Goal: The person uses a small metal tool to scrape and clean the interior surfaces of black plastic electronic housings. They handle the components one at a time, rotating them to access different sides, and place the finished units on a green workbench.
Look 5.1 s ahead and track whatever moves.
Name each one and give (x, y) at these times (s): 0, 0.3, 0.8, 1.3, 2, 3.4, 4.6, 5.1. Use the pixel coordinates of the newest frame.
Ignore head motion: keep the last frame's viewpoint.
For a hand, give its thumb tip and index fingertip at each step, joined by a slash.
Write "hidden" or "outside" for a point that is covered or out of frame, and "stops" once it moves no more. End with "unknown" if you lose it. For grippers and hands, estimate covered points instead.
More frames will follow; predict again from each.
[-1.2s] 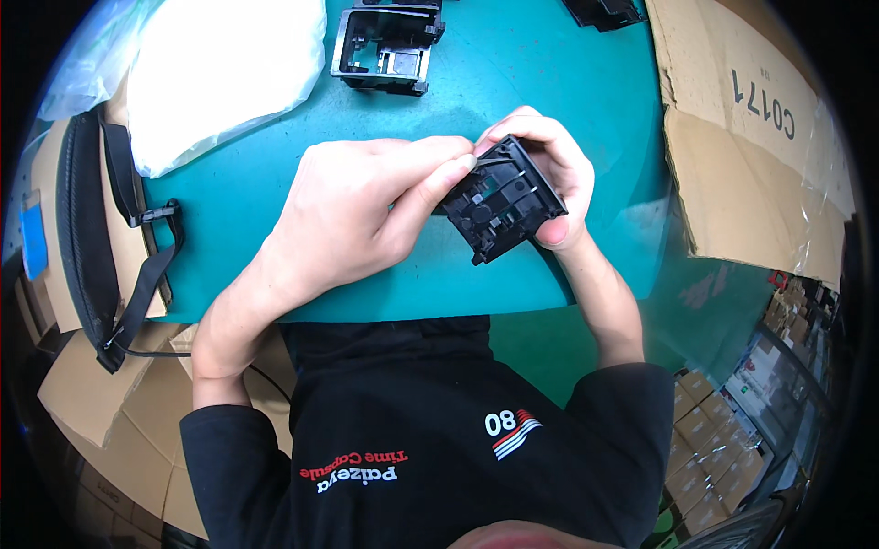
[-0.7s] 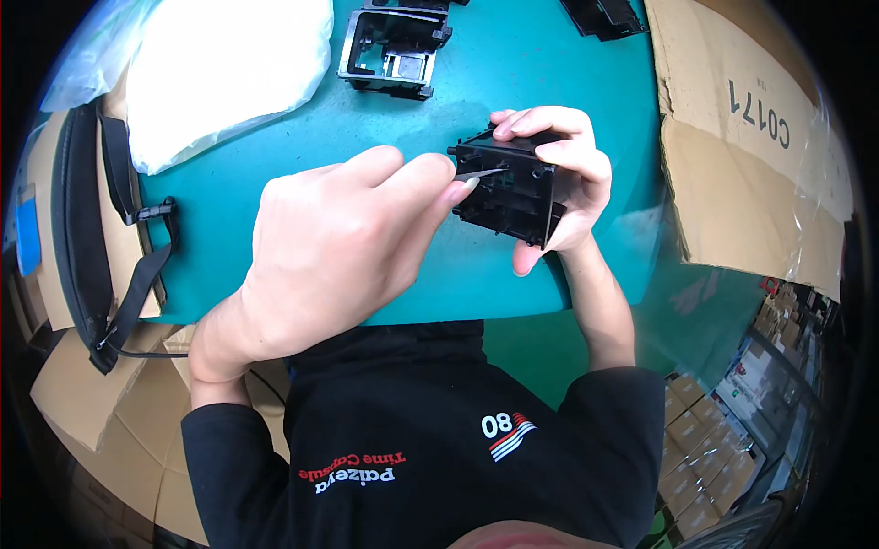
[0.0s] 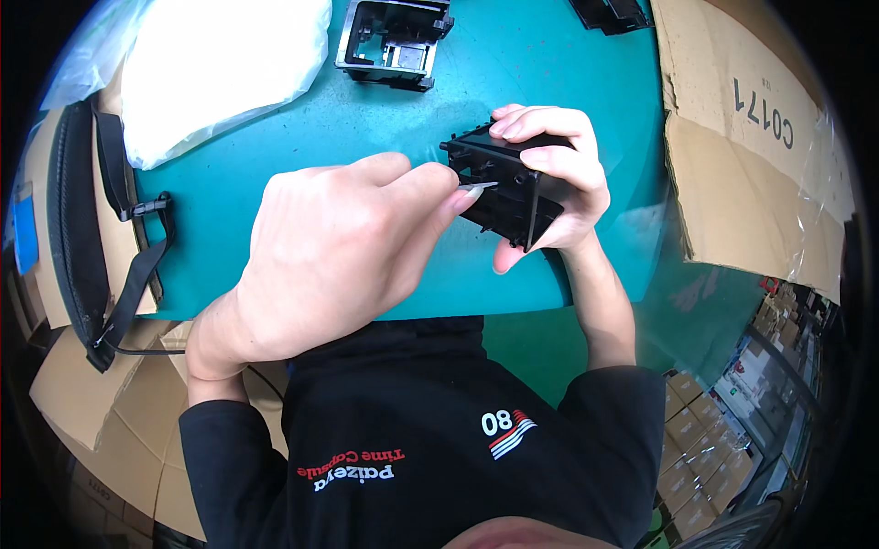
black plastic housing: (508, 187) (497, 186) (535, 173) (513, 143) (510, 155) (504, 199) (491, 204) (505, 209)
small metal scraping tool: (471, 189) (459, 204) (450, 167) (469, 167) (474, 179) (416, 239) (414, 242) (411, 257)
left hand: (435, 197)/(429, 198) (420, 206)/(418, 192) (433, 175)/(452, 133) (456, 177)/(473, 134) (453, 181)/(461, 150) (433, 224)/(464, 179) (431, 231)/(464, 174) (442, 230)/(467, 187)
right hand: (481, 275)/(513, 152) (472, 260)/(481, 158) (552, 267)/(551, 101) (583, 98)/(489, 96) (576, 102)/(473, 97) (488, 229)/(531, 138) (479, 227)/(514, 147) (485, 236)/(533, 152)

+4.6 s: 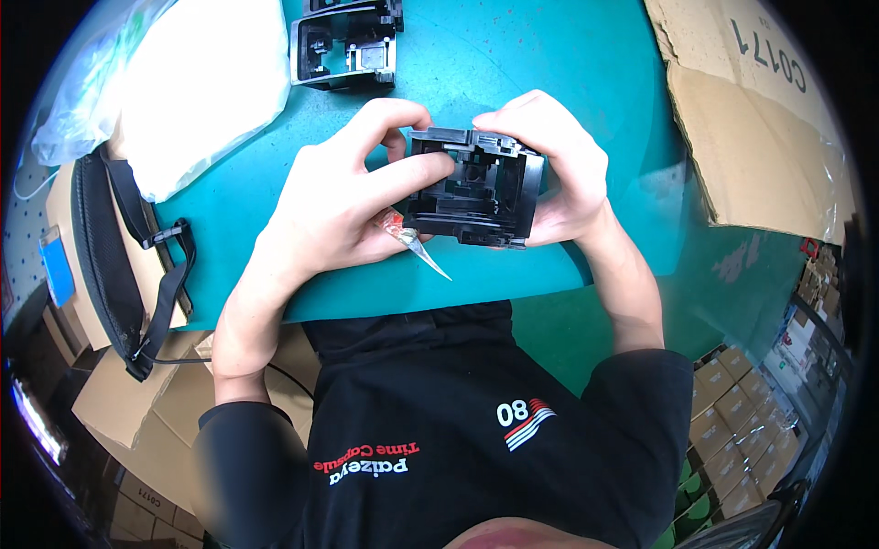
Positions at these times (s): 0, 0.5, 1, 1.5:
small metal scraping tool: (405, 235) (397, 250) (405, 237) (398, 236)
left hand: (424, 221)/(444, 160) (424, 219)/(444, 173) (402, 205)/(443, 163) (413, 194)/(441, 157)
right hand: (467, 212)/(474, 123) (473, 220)/(494, 125) (467, 219)/(486, 125) (471, 208)/(493, 114)

